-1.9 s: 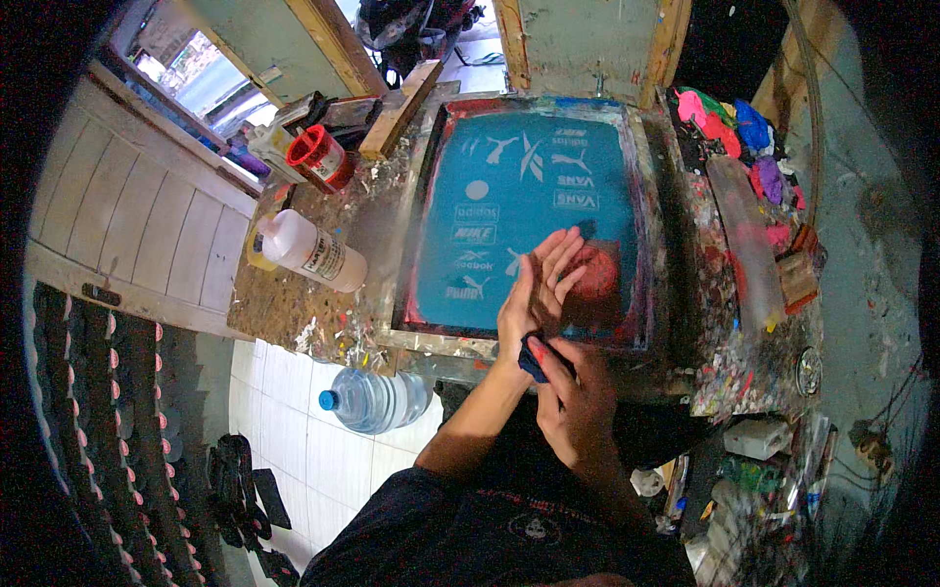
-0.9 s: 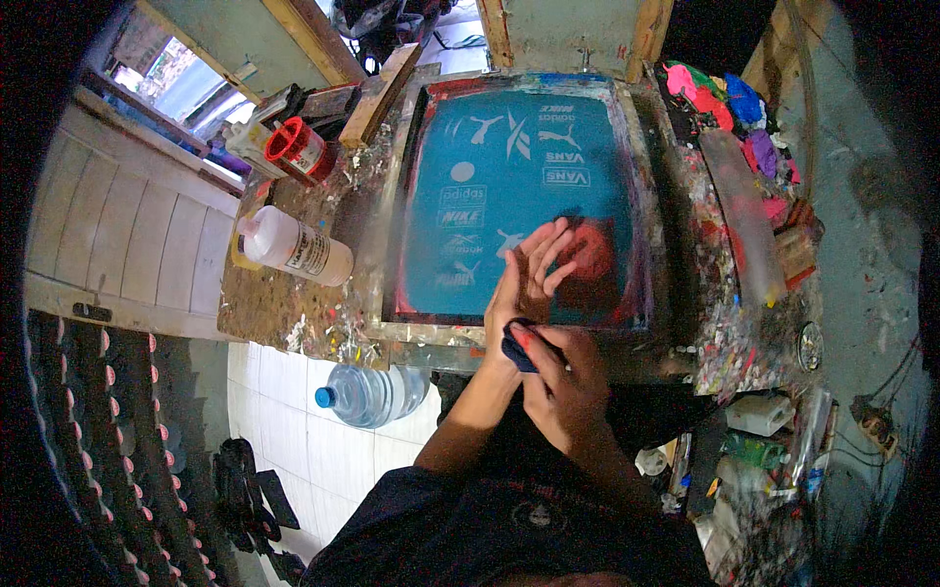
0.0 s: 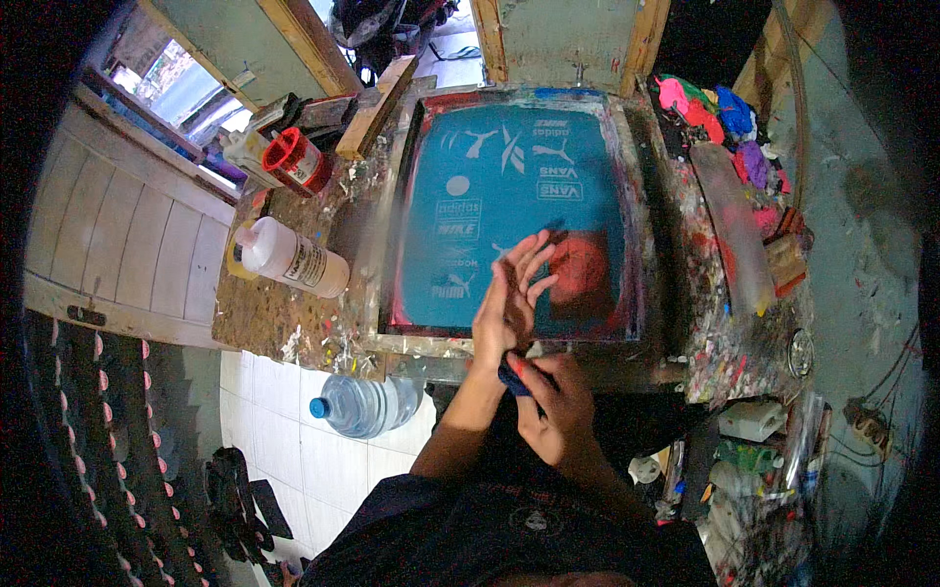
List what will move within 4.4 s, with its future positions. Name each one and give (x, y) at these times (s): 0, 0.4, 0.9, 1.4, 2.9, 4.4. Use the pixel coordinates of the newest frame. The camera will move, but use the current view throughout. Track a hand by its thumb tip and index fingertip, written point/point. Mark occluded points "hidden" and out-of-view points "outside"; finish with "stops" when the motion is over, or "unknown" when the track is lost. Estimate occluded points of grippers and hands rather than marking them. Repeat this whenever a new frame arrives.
dark navy rag: (513, 377) (548, 392) (594, 341) (571, 351) (609, 355) (541, 376)
left hand: (492, 260)/(534, 235) (540, 291)/(506, 225) (542, 360)/(548, 301) (523, 372)/(533, 345) (512, 394)/(541, 366) (490, 490)/(516, 470)
right hand: (524, 386)/(511, 361) (544, 394)/(543, 372) (588, 354)/(587, 311) (573, 372)/(549, 334) (594, 369)/(581, 332) (546, 401)/(509, 375)

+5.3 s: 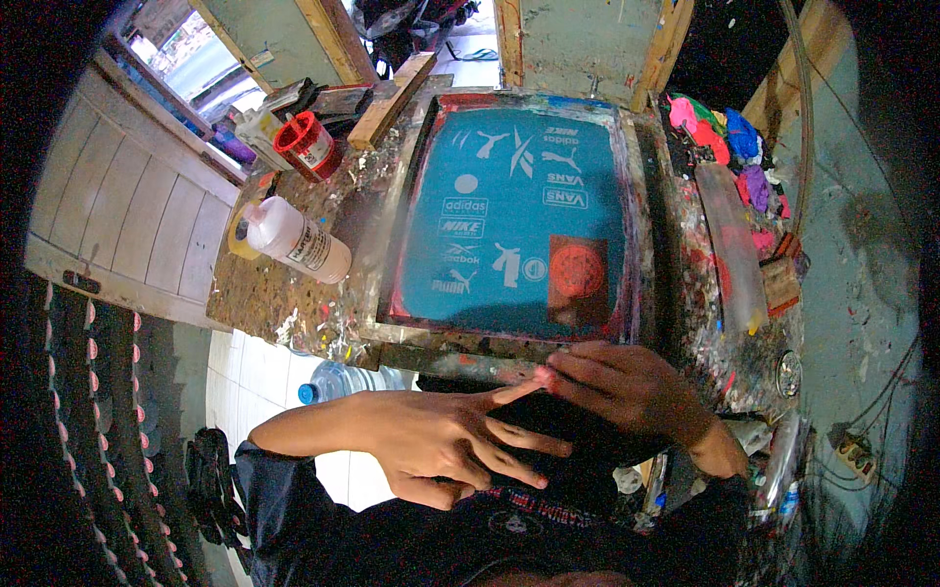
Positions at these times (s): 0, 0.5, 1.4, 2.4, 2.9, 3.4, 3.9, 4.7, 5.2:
dark navy rag: hidden hidden hidden hidden (554, 389) (529, 380) (551, 381) stops
left hand: (462, 498)/(458, 478) (456, 503)/(451, 483) (519, 442)/(489, 371) (531, 392)/(512, 326) (516, 365)/(496, 335) (515, 366)/(493, 343) (516, 363)/(501, 345) (522, 365)/(507, 352) (517, 367)/(513, 356)
right hand: (584, 406)/(545, 380) (581, 407)/(543, 379) (574, 408)/(557, 386) (578, 431)/(544, 397) (557, 414)/(535, 368) (578, 394)/(547, 362) (581, 405)/(543, 357) (567, 418)/(543, 362) (566, 413)/(546, 355)

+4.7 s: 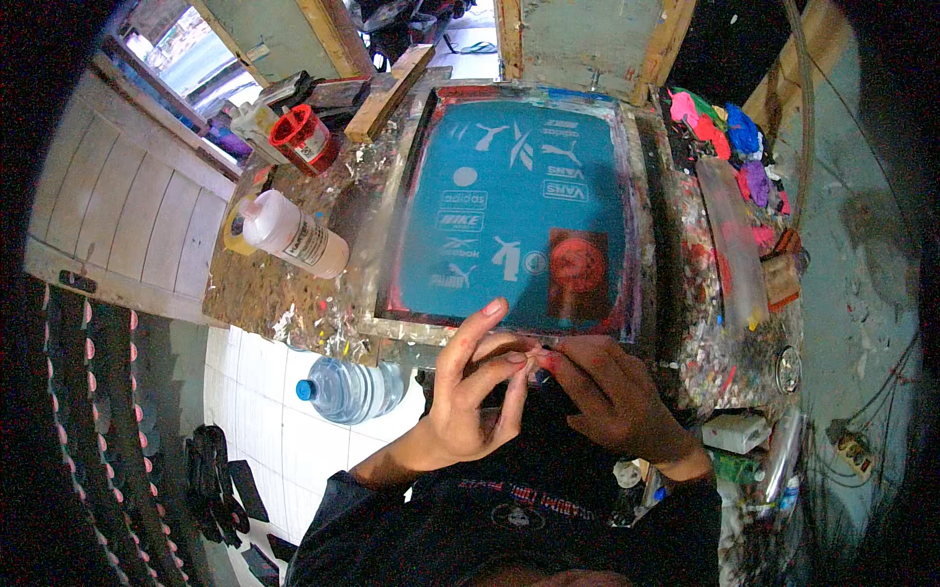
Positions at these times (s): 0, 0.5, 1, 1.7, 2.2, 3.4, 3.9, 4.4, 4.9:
dark navy rag: (543, 379) (547, 376) (567, 380) (635, 390) (598, 412) hidden hidden hidden hidden
left hand: (526, 362)/(511, 348) (521, 364)/(518, 353) (522, 363)/(507, 354) (502, 458)/(517, 445) (491, 455)/(516, 440) (493, 426)/(507, 427) (490, 432)/(495, 428) (486, 437)/(494, 431) (480, 431)/(495, 425)
right hand: (570, 414)/(547, 358) (569, 409)/(550, 351) (573, 410)/(560, 347) (607, 378)/(604, 353) (588, 415)/(560, 379) (582, 421)/(541, 397) (585, 428)/(553, 395) (575, 423)/(545, 395) (572, 421)/(549, 387)

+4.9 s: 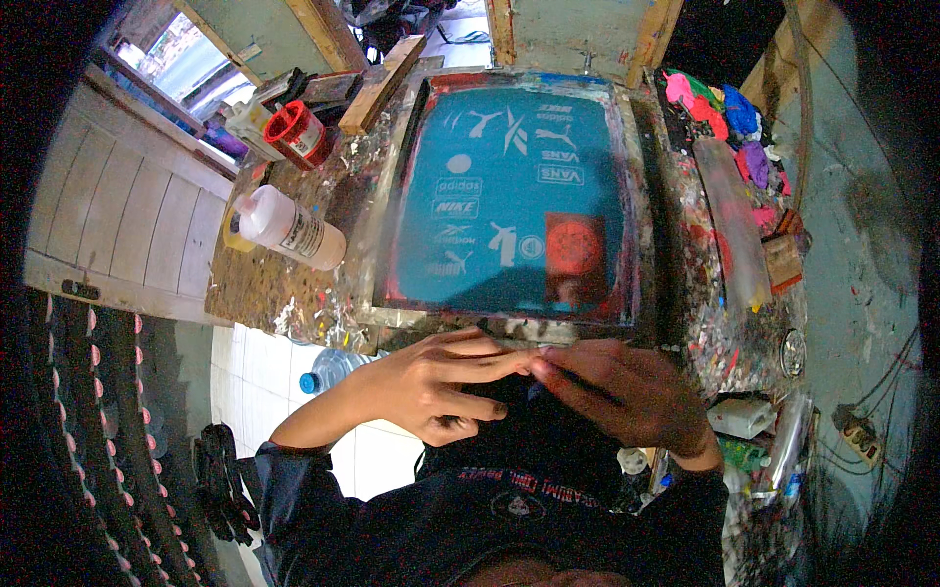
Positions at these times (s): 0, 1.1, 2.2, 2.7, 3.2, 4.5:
dark navy rag: hidden hidden (603, 381) (587, 398) (570, 416) hidden
left hand: (478, 416)/(492, 410) (478, 440)/(499, 434) (493, 386)/(460, 356) (491, 382)/(443, 360) (462, 422)/(449, 440) (491, 413)/(468, 429)
right hand: (570, 404)/(544, 370) (559, 391)/(524, 357) (582, 382)/(573, 342) (535, 408)/(507, 390) (542, 432)/(523, 394) (546, 419)/(513, 397)

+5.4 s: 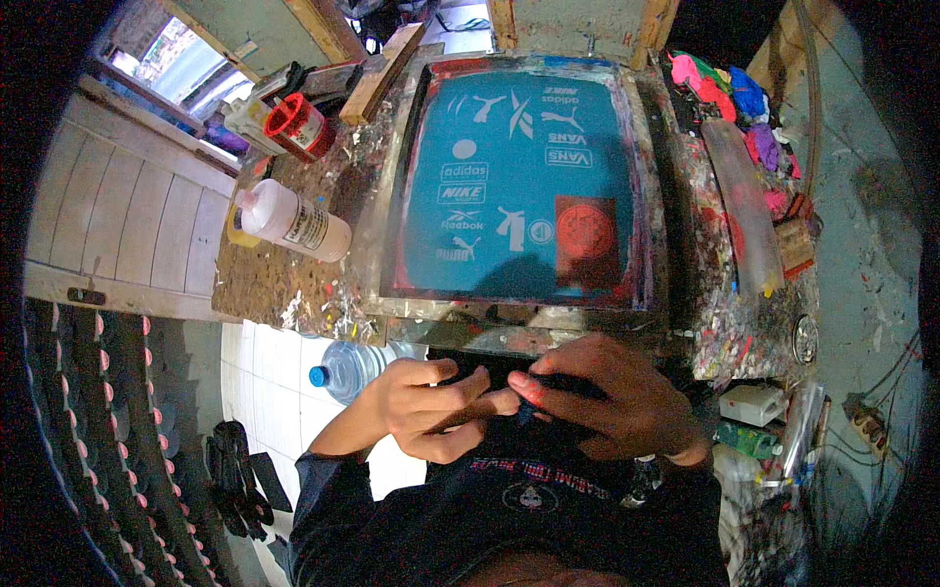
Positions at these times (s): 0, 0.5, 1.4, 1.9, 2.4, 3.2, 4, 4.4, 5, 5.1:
dark navy rag: (561, 393) (551, 381) (562, 320) (537, 347) (544, 338) (485, 294) (526, 308) (549, 263) (607, 268) (619, 281)
left hand: (492, 399)/(466, 421) (505, 381)/(477, 358) (452, 395)/(485, 258) (441, 366)/(497, 255) (495, 320)/(537, 317) (479, 306)/(459, 291) (515, 323)/(514, 307) (551, 274)/(538, 252) (597, 296)/(606, 271) (600, 323)/(611, 298)
right hand: (554, 427)/(522, 387) (557, 396)/(505, 363) (553, 346)/(512, 302) (543, 366)/(507, 324) (536, 336)/(526, 310) (543, 357)/(535, 316) (536, 371)/(528, 342) (720, 329)/(646, 242) (676, 348)/(611, 279) (701, 352)/(628, 254)

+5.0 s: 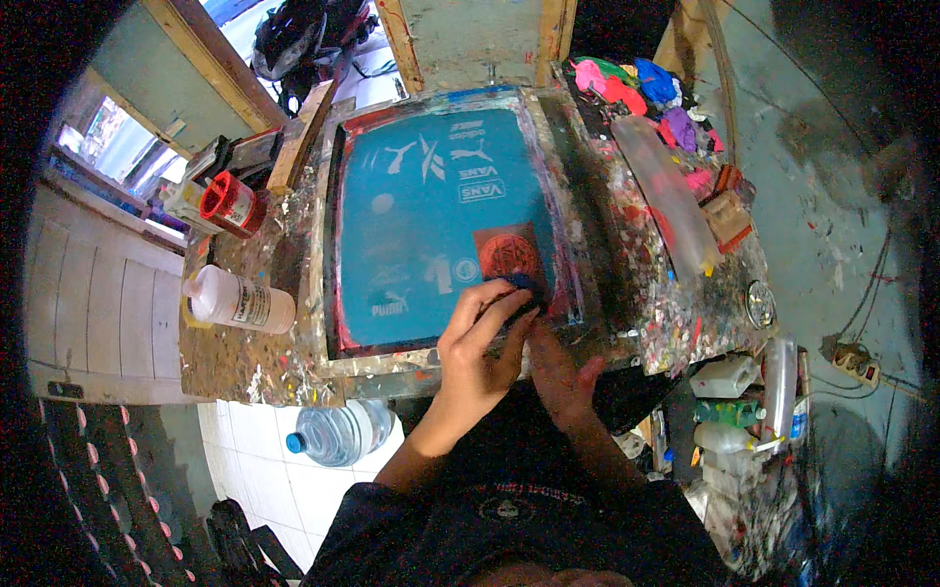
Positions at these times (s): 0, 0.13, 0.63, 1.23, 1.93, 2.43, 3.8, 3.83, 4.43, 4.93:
dark navy rag: (521, 295) (537, 305) (490, 291) (493, 286) (500, 286) (518, 307) (280, 356) (281, 358) hidden hidden
hot pink rag: (699, 181) (699, 181) (699, 181) (699, 181) (699, 181) (699, 181) (521, 202) (496, 230) (411, 325) (393, 305)
left hand: (519, 323)/(519, 299) (528, 348)/(531, 323) (493, 299)/(486, 281) (493, 293)/(484, 276) (496, 296)/(490, 280) (507, 310)/(505, 296) (277, 354)/(278, 350) (277, 353)/(278, 350) (290, 353)/(288, 350) (295, 355)/(292, 352)
right hand: (611, 352)/(535, 302) (632, 352)/(541, 276) (528, 374)/(533, 282) (498, 326)/(526, 256) (491, 329)/(520, 266) (535, 304)/(523, 250) (520, 178)/(513, 161) (485, 195)/(475, 181) (417, 318)/(397, 307) (403, 320)/(380, 316)

